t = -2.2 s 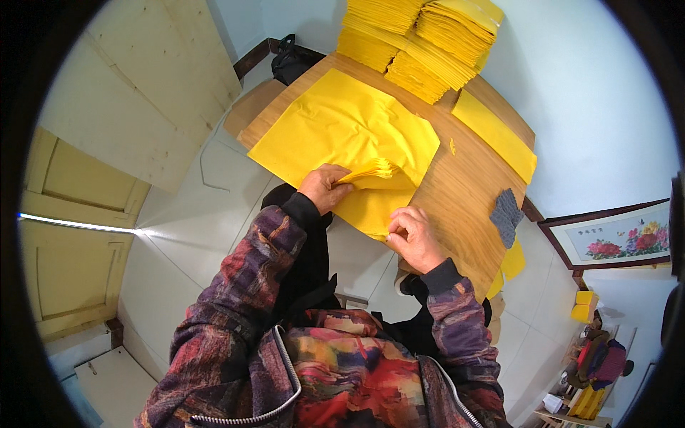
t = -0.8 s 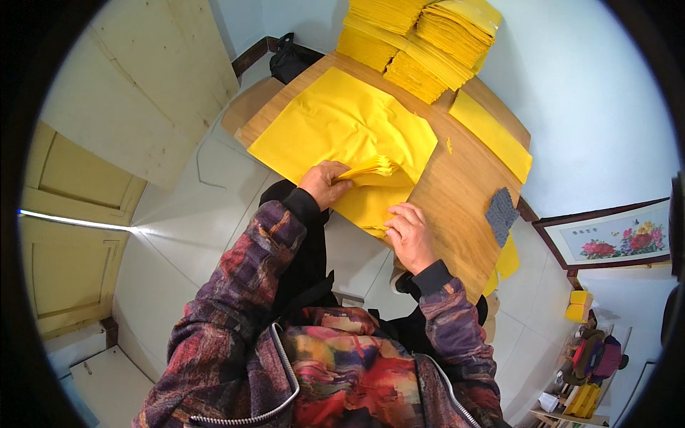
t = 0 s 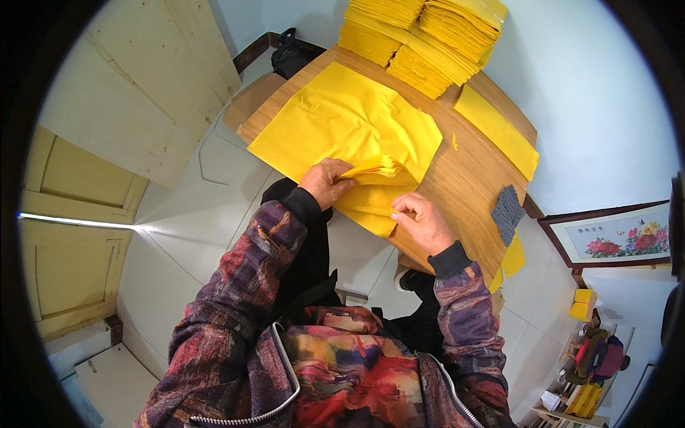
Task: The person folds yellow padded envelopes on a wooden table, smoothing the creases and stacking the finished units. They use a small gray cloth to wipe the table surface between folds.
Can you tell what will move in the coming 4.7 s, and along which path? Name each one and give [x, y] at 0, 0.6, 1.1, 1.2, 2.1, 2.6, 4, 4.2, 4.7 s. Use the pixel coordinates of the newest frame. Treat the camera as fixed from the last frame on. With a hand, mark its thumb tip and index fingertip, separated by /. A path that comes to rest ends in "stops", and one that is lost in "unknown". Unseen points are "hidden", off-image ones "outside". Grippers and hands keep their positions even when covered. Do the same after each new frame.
right hand: [395, 216]/[400, 213] [391, 206]/[401, 202] [389, 197]/[400, 195] [391, 190]/[400, 189] [405, 211]/[409, 199] [389, 234]/[390, 226] [391, 224]/[395, 224] [394, 213]/[398, 213] [393, 177]/[399, 178]

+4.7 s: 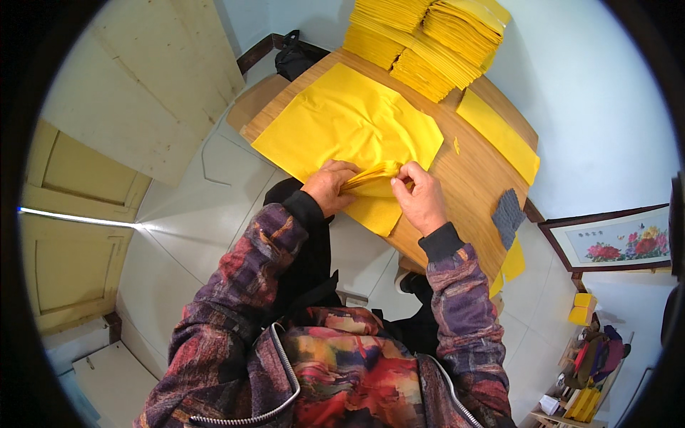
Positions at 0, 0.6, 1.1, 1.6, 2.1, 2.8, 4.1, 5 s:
bunch of yellow paper sheets: [356, 139] [354, 138] [369, 146] stops
left hand: [355, 197]/[357, 177] [351, 182]/[354, 174] [350, 190]/[356, 182] [352, 188]/[357, 181] [352, 188]/[358, 180] [353, 195]/[361, 176] [353, 188]/[359, 176] [354, 188]/[360, 176]
right hand: [396, 179]/[402, 179] [389, 231]/[389, 220] [378, 238]/[386, 235] [383, 231]/[390, 232] [390, 226]/[391, 226] [404, 206]/[406, 203] [382, 225]/[395, 226] [385, 222]/[388, 220]

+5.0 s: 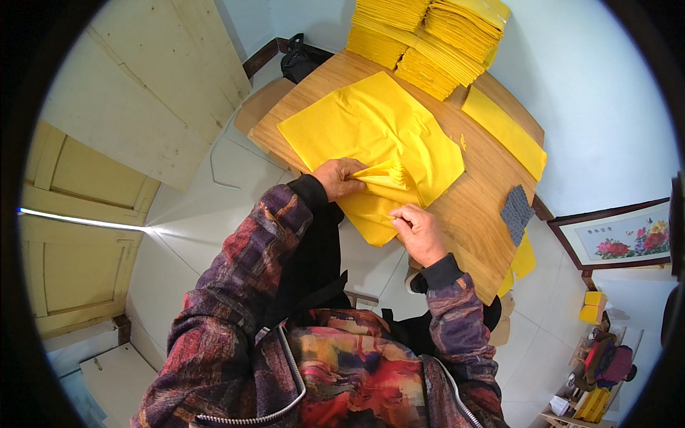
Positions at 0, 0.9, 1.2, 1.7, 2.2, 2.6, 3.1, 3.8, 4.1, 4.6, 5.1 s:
left hand: [362, 188]/[368, 176] [363, 193]/[368, 184] [360, 206]/[370, 184] [354, 198]/[369, 180] [362, 180]/[364, 175] [363, 180]/[363, 175] [357, 181]/[360, 178] [363, 180]/[365, 174] [363, 181]/[366, 175] [363, 182]/[366, 178] [362, 203]/[368, 189]
right hand: [393, 220]/[396, 218] [399, 208]/[404, 209] [403, 200]/[407, 202] [405, 192]/[409, 197] [392, 241]/[390, 231] [398, 232]/[395, 228] [463, 218]/[473, 209] [460, 236]/[460, 238] [391, 241]/[391, 230] [398, 228]/[398, 224] [394, 222]/[398, 219]

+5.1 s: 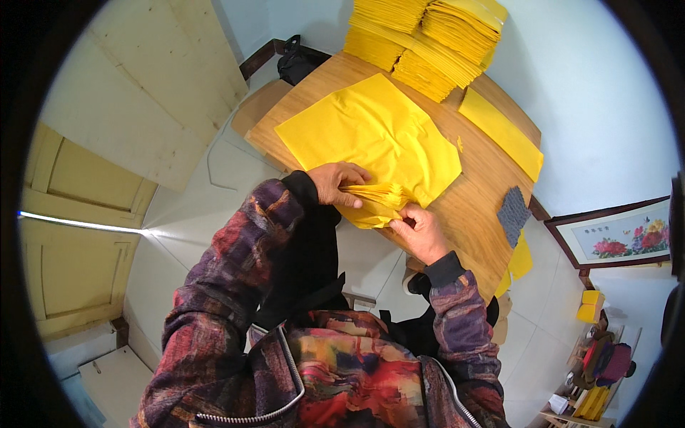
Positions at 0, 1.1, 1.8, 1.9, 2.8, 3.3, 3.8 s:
left hand: [359, 206]/[365, 191] [359, 183]/[362, 175] [362, 194]/[366, 181] [362, 200]/[366, 183] [359, 189]/[362, 177] stops
right hand: [392, 224]/[395, 222] [392, 243]/[391, 228] [389, 234]/[400, 230] [391, 230]/[401, 228] [396, 237]/[391, 226] stops

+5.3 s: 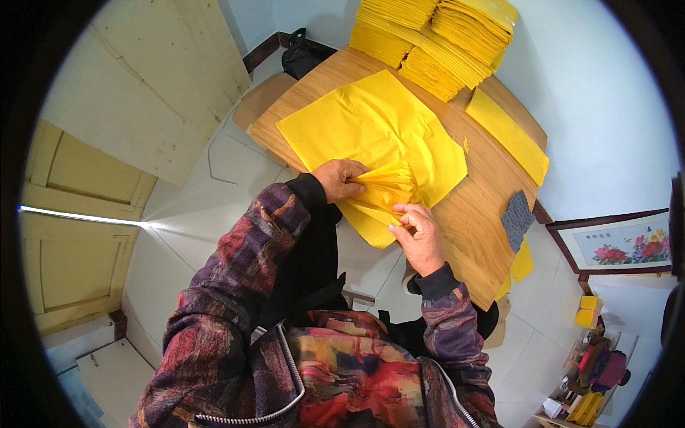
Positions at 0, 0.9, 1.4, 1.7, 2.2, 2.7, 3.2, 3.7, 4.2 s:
right hand: [392, 226]/[403, 227] [395, 225]/[402, 223] [398, 224]/[402, 220] [396, 226]/[400, 220] [393, 222]/[402, 222] [393, 215]/[406, 218] [395, 211]/[406, 213] [394, 211]/[405, 211] [396, 214]/[404, 205]

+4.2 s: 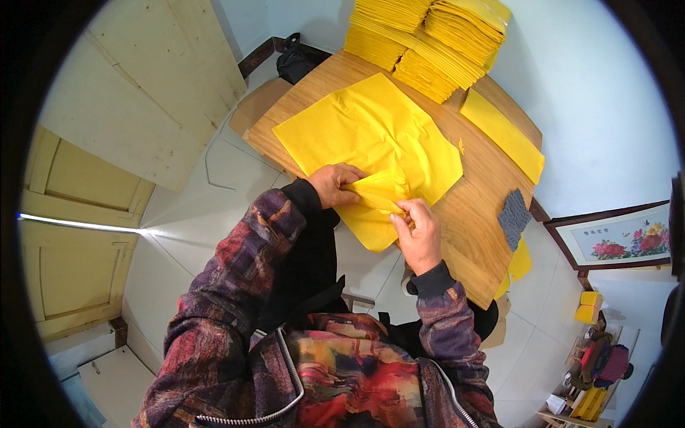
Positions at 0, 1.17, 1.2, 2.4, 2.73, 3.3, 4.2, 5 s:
bunch of yellow paper sheets: [372, 150] [376, 136] [376, 134] [359, 126] [370, 120] [377, 105] [407, 185] [415, 188]
left hand: [357, 200]/[361, 191] [349, 176]/[356, 173] [348, 175]/[356, 172] [366, 180]/[375, 175] [376, 155]/[383, 152] [359, 147]/[372, 137] [399, 251]/[411, 244] [356, 220]/[365, 215]
right hand: [393, 217]/[401, 207] [394, 217]/[411, 189] [394, 216]/[410, 188] [383, 179]/[395, 154] [424, 159]/[418, 147] [422, 113]/[422, 97] [472, 235]/[488, 219] [434, 262]/[433, 258]

